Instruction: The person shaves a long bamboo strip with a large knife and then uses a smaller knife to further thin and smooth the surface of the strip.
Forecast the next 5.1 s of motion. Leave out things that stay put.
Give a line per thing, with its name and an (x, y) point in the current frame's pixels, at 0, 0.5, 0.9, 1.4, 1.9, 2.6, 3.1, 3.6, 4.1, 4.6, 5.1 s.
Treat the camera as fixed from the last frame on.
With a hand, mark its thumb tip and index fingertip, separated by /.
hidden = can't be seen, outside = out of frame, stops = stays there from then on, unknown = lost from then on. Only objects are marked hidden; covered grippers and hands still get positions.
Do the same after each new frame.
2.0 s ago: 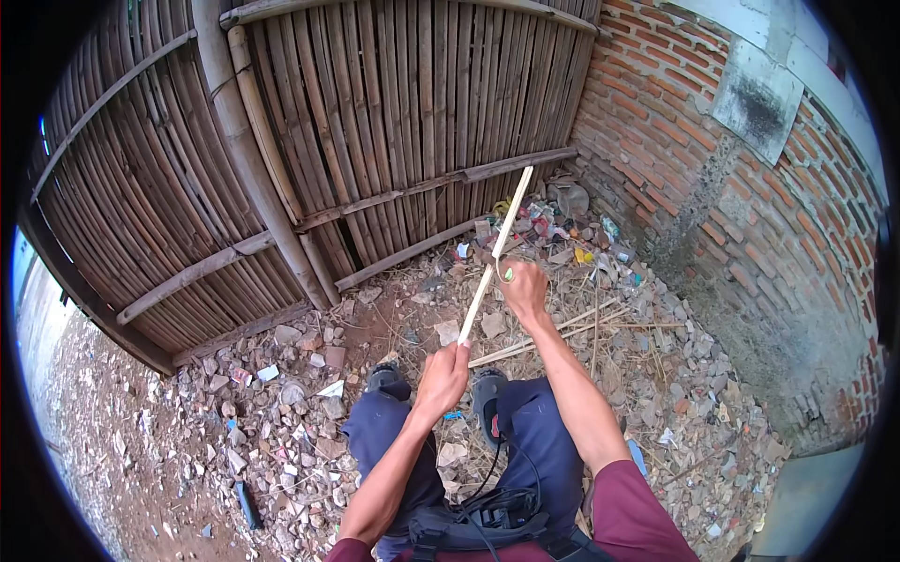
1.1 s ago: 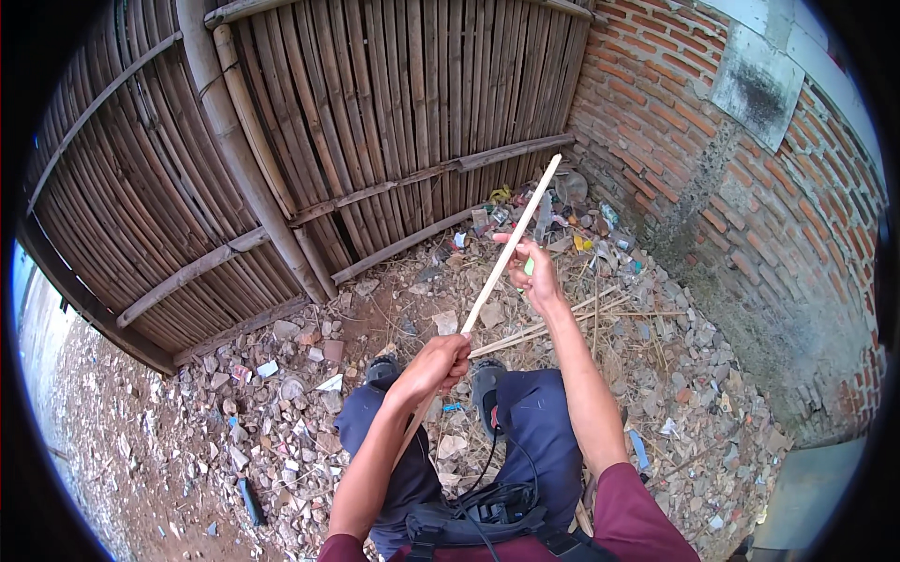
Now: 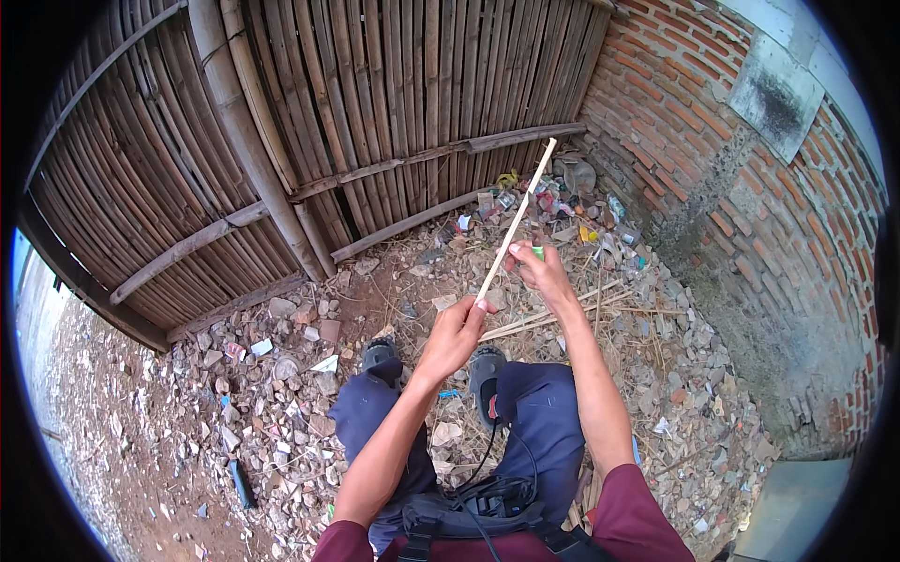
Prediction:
long pale bamboo strip: (482, 294) (481, 293) (480, 288) (483, 296) (488, 311) (480, 308) (466, 304) (468, 306) (470, 308) (468, 309) (459, 308)
small knife with green handle: (537, 242) (536, 243) (505, 261) (508, 256) (549, 229) (512, 268) (525, 266) (519, 260) (517, 265) (519, 265) (527, 268)
left hand: (481, 301)/(489, 313) (481, 300)/(488, 310) (473, 293)/(493, 315) (484, 308)/(484, 321) (486, 326)/(476, 335) (482, 322)/(472, 331) (469, 311)/(476, 316) (465, 320)/(468, 302) (469, 321)/(471, 305) (464, 320)/(467, 305) (459, 318)/(462, 306)
right hand: (515, 247)/(505, 252) (509, 252)/(508, 254) (512, 267)/(503, 265) (522, 265)/(511, 253) (544, 241)/(539, 234) (527, 272)/(516, 262) (526, 268)/(518, 263) (492, 282)/(491, 276) (493, 286)/(493, 282) (505, 269)/(507, 269) (521, 268)/(512, 270)

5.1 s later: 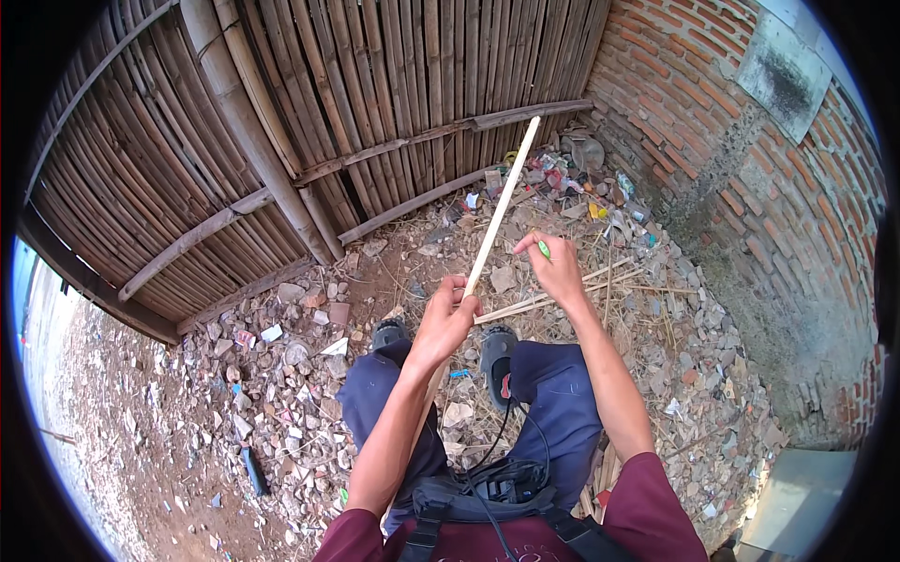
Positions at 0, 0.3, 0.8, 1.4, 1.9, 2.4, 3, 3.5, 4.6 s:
long pale bamboo strip: (471, 284) (482, 280) (478, 276) (482, 261) (474, 274) (481, 279) (487, 324) (449, 333) (472, 272)
small knife with green handle: (540, 243) (504, 261) (498, 260) (489, 269) (505, 230) (515, 232) (557, 211) (570, 216) (490, 251)
left hand: (471, 294)/(474, 283) (483, 290)/(482, 283) (479, 288)/(485, 288) (479, 287)/(476, 290) (480, 288)/(476, 295) (481, 291)/(478, 299) (478, 347)/(468, 350) (449, 347)/(447, 366) (473, 277)/(467, 304)
right hand: (534, 244)/(525, 245) (506, 266)/(499, 265) (505, 265)/(500, 261) (498, 270)/(496, 263) (517, 239)/(512, 234) (527, 235)/(516, 227) (553, 219)/(547, 218) (566, 217)/(559, 224) (488, 243)/(489, 246)

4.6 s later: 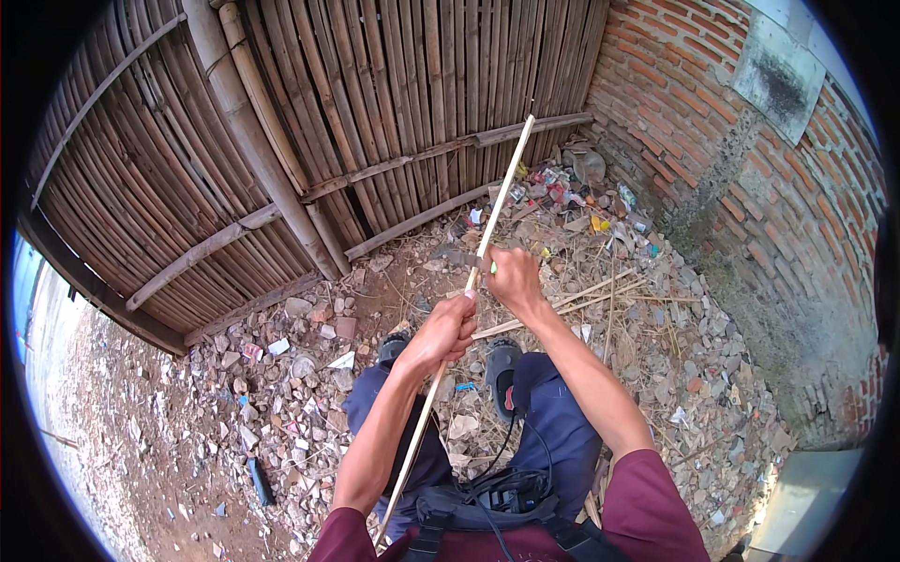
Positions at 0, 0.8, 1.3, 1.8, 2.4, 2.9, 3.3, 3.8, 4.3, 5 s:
long pale bamboo strip: (470, 287) (442, 372) (403, 391) (375, 310) (344, 292) (372, 246) (382, 107) (506, 158) (523, 174) (518, 189)
small knife with green handle: (488, 266) (530, 227) (589, 244) (574, 208) (502, 269) (526, 245) (533, 242) (528, 226) (543, 214) (549, 217)
left hand: (471, 291)/(465, 317) (439, 393)/(428, 419) (384, 441)/(378, 465) (374, 321)/(365, 338) (421, 290)/(408, 279) (453, 248)/(448, 234) (460, 254)/(434, 246) (491, 289)/(489, 285) (483, 265)/(487, 284) (486, 262)/(512, 282)
right hand: (486, 259)/(487, 261) (537, 231)/(530, 222) (583, 243)/(585, 247) (558, 209)/(544, 206) (492, 280)/(486, 269) (506, 256)/(509, 246) (503, 252)/(506, 249) (489, 239)/(488, 234) (512, 216)/(505, 217) (514, 214)/(510, 218)

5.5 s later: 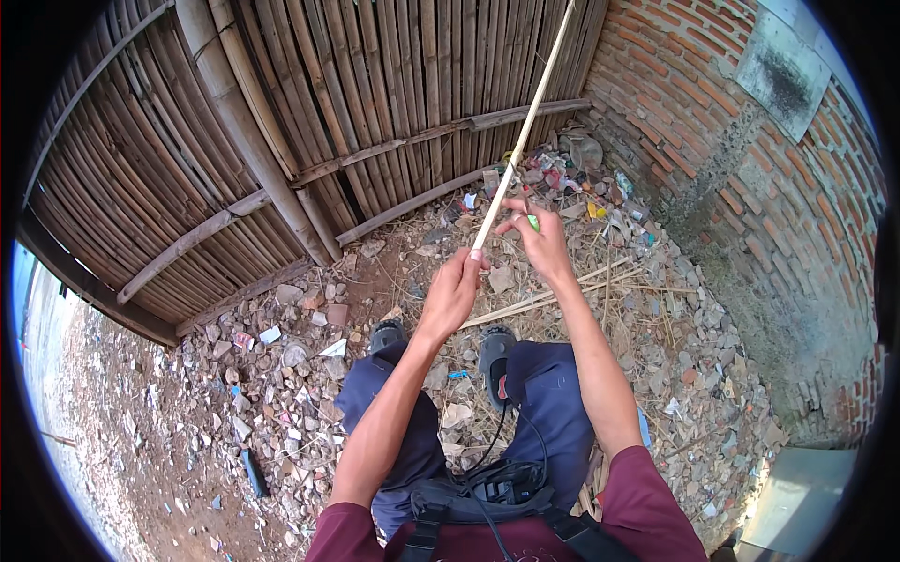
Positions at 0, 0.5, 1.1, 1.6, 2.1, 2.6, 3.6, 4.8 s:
long pale bamboo strip: (513, 163) (518, 162) (530, 166) (566, 224) (555, 190) (548, 163) (543, 158) (562, 160)
small knife with green handle: (530, 215) (509, 220) (518, 214) (587, 203) (585, 198) (565, 203) (516, 231) (559, 198)
left hand: (477, 254)/(484, 267) (478, 259)/(477, 272) (482, 275)/(473, 288) (489, 333)/(477, 341) (487, 319)/(477, 328) (508, 268)/(507, 276) (496, 264)/(486, 270) (505, 283)/(495, 295)
right hand: (513, 211)/(501, 204) (517, 221)/(509, 215) (528, 214)/(519, 210) (575, 207)/(566, 203) (557, 193)/(545, 185) (534, 200)/(520, 189) (528, 229)/(519, 222) (562, 184)/(557, 189)

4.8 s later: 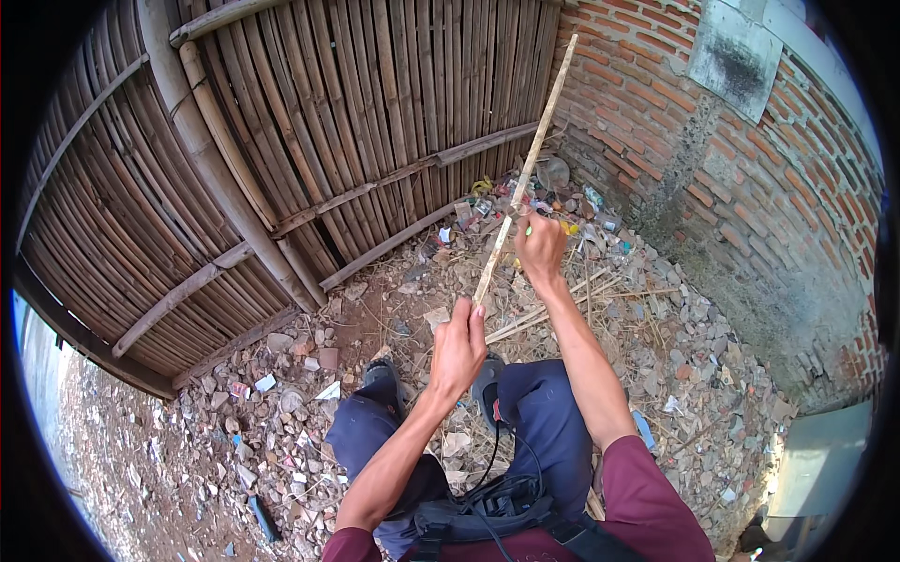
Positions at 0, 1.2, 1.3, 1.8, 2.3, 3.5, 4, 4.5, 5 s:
long pale bamboo strip: (520, 188) (502, 188) (497, 183) (480, 187) (479, 192) (498, 194) (526, 188) (521, 179) (490, 186)
small knife with green handle: (525, 223) (510, 241) (506, 246) (474, 275) (469, 283) (512, 206) (558, 150) (548, 183) (495, 246)
left hand: (480, 311)/(472, 323) (471, 295)/(475, 312) (467, 294)/(473, 306) (459, 295)/(458, 297) (458, 304)/(458, 307) (474, 312)/(469, 322) (488, 316)/(482, 324) (479, 309)/(473, 316) (471, 303)/(460, 295)
right hand: (525, 211)/(522, 215) (490, 243)/(473, 241) (486, 248)/(469, 246) (490, 276)/(484, 276) (486, 281)/(479, 277) (530, 210)/(524, 210) (568, 160)/(567, 152) (522, 187)/(503, 182) (470, 245)/(460, 246)

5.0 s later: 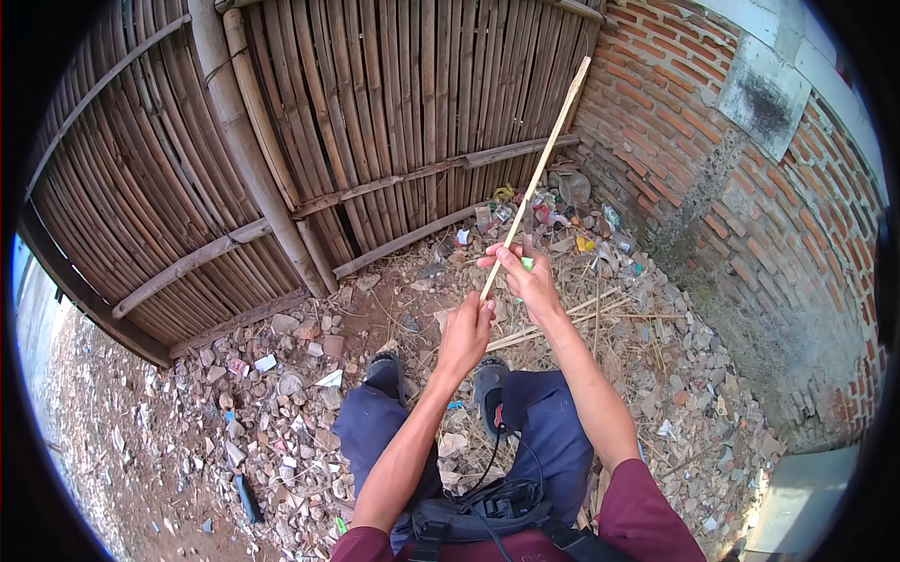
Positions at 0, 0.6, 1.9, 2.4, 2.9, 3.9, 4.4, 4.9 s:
long pale bamboo strip: (529, 194) (536, 210) (522, 202) (512, 201) (543, 200) (531, 211) (542, 225) (531, 215)
small knife with green handle: (527, 253) (546, 241) (504, 275) (523, 225) (589, 140) (573, 196) (578, 223) (532, 259)
left hand: (496, 305)/(485, 296) (486, 310)/(482, 317) (488, 305)/(479, 314) (481, 300)/(474, 309) (496, 315)/(487, 324) (489, 332)/(465, 315) (486, 316)/(484, 318) (496, 304)/(495, 313)
right hand: (504, 248)/(493, 249) (527, 236)/(509, 239) (523, 264)/(523, 271) (538, 214)/(542, 226) (594, 149)/(596, 153) (542, 200)/(541, 202) (543, 224)/(543, 224) (543, 262)/(536, 260)

